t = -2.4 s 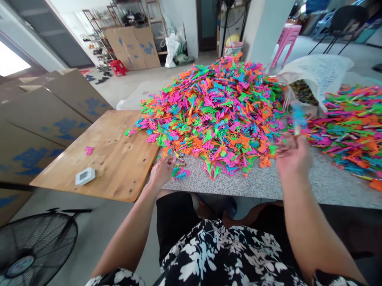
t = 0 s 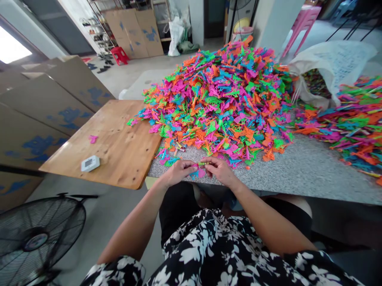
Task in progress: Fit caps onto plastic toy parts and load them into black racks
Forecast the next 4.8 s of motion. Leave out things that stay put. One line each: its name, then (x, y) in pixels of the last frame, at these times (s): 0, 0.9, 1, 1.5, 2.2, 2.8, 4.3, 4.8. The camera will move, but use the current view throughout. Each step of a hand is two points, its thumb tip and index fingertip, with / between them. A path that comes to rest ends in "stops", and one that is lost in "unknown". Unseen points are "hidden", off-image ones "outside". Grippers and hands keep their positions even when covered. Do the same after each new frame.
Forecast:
green plastic toy part: (171, 162) (171, 162) (171, 162) (171, 162) (174, 163) (181, 161) hidden hidden
small gold cap: hidden hidden hidden hidden (179, 147) (202, 156) hidden hidden
left hand: (198, 168)/(196, 172) (200, 171)/(194, 175) (201, 174)/(196, 177) (173, 152)/(170, 151) (177, 169)/(174, 162) (185, 154)/(181, 158) unknown
right hand: (205, 166)/(201, 162) (207, 171)/(201, 167) (206, 174)/(201, 170) (268, 136)/(267, 130) (186, 151)/(186, 149) (199, 154)/(203, 157) (302, 128)/(293, 129) (212, 164)/(215, 163)

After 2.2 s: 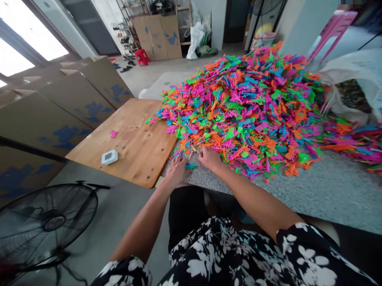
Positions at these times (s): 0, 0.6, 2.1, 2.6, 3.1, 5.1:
green plastic toy part: (190, 166) (202, 166) hidden hidden hidden hidden
small gold cap: (195, 149) (221, 162) hidden hidden hidden hidden
blue plastic toy part: hidden hidden hidden (182, 160) (176, 167) hidden
left hand: (190, 171)/(188, 164) (203, 158)/(198, 161) unknown
right hand: (201, 155)/(201, 153) (219, 160)/(221, 164) (342, 144)/(330, 144) (228, 171)/(231, 170) (191, 156)/(193, 152) unknown

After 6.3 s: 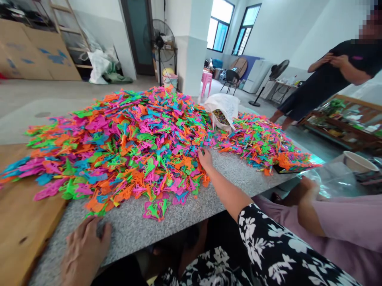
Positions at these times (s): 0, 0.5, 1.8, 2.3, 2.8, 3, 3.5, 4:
left hand: (107, 224)/(104, 215) (112, 219)/(100, 214) (109, 210)/(92, 200) (114, 207)/(97, 195) (166, 219)/(163, 200) (167, 205)/(162, 189) (139, 224)/(135, 217) (150, 240)/(151, 231)
right hand: (200, 151)/(201, 150) (173, 152)/(180, 148) unknown

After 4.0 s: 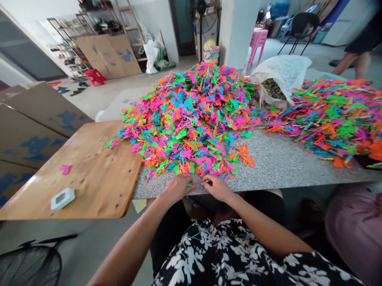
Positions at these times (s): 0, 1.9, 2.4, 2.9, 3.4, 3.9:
left hand: (192, 188)/(193, 184) (188, 170)/(185, 170) (168, 169)/(165, 161) (165, 166)/(162, 160) (178, 170)/(175, 161) (180, 169)/(177, 163)
right hand: (204, 183)/(202, 183) (206, 178)/(207, 182) (213, 161)/(214, 157) (236, 150)/(243, 143) (237, 146)/(237, 141) (229, 131)/(236, 127)

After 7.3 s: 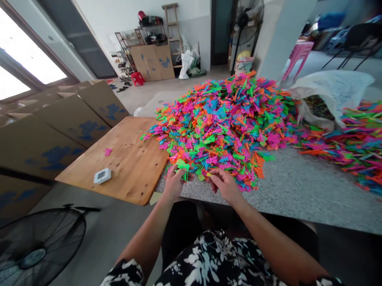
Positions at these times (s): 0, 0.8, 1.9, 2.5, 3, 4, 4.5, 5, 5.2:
green plastic toy part: (183, 167) (201, 169) hidden hidden hidden hidden hidden hidden hidden
orange plastic toy part: hidden hidden hidden hidden hidden (195, 155) (200, 157) (208, 170) (214, 173)
small gold cap: hidden hidden hidden hidden hidden (210, 159) (213, 162) (219, 167) (224, 171)
left hand: (186, 167)/(185, 167) (207, 172)/(207, 179) (178, 162)/(177, 162) (173, 158)/(172, 151) (175, 152)/(173, 149) (204, 159)/(200, 159) (208, 163)/(203, 166) (215, 169)/(212, 177) (217, 169)/(216, 178)

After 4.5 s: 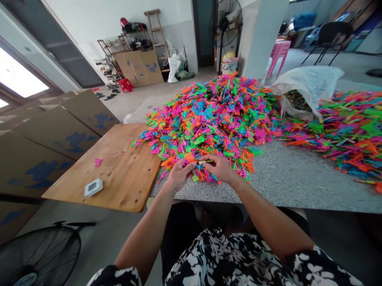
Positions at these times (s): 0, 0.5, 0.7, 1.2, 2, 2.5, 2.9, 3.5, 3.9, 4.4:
orange plastic toy part: (190, 159) (198, 170) (205, 173) (206, 167) (207, 168) (209, 167) (215, 171) hidden hidden hidden
small gold cap: (203, 162) (208, 166) (214, 170) (219, 170) (223, 172) (223, 172) (225, 173) hidden hidden hidden
left hand: (197, 163)/(194, 167) (204, 169)/(203, 177) (207, 168)/(207, 178) (210, 168)/(209, 177) (210, 168)/(209, 176) (214, 168)/(212, 177) (220, 173)/(217, 182) (183, 162)/(172, 158) (207, 169)/(196, 160) (173, 155)/(175, 153)
right hand: (202, 165)/(198, 162) (205, 171)/(205, 170) (211, 174)/(211, 172) (216, 175)/(216, 173) (220, 174)/(220, 171) (220, 175)/(219, 173) (221, 176)/(221, 175) (279, 141)/(276, 135) (208, 190)/(206, 178) (208, 183)/(208, 179)

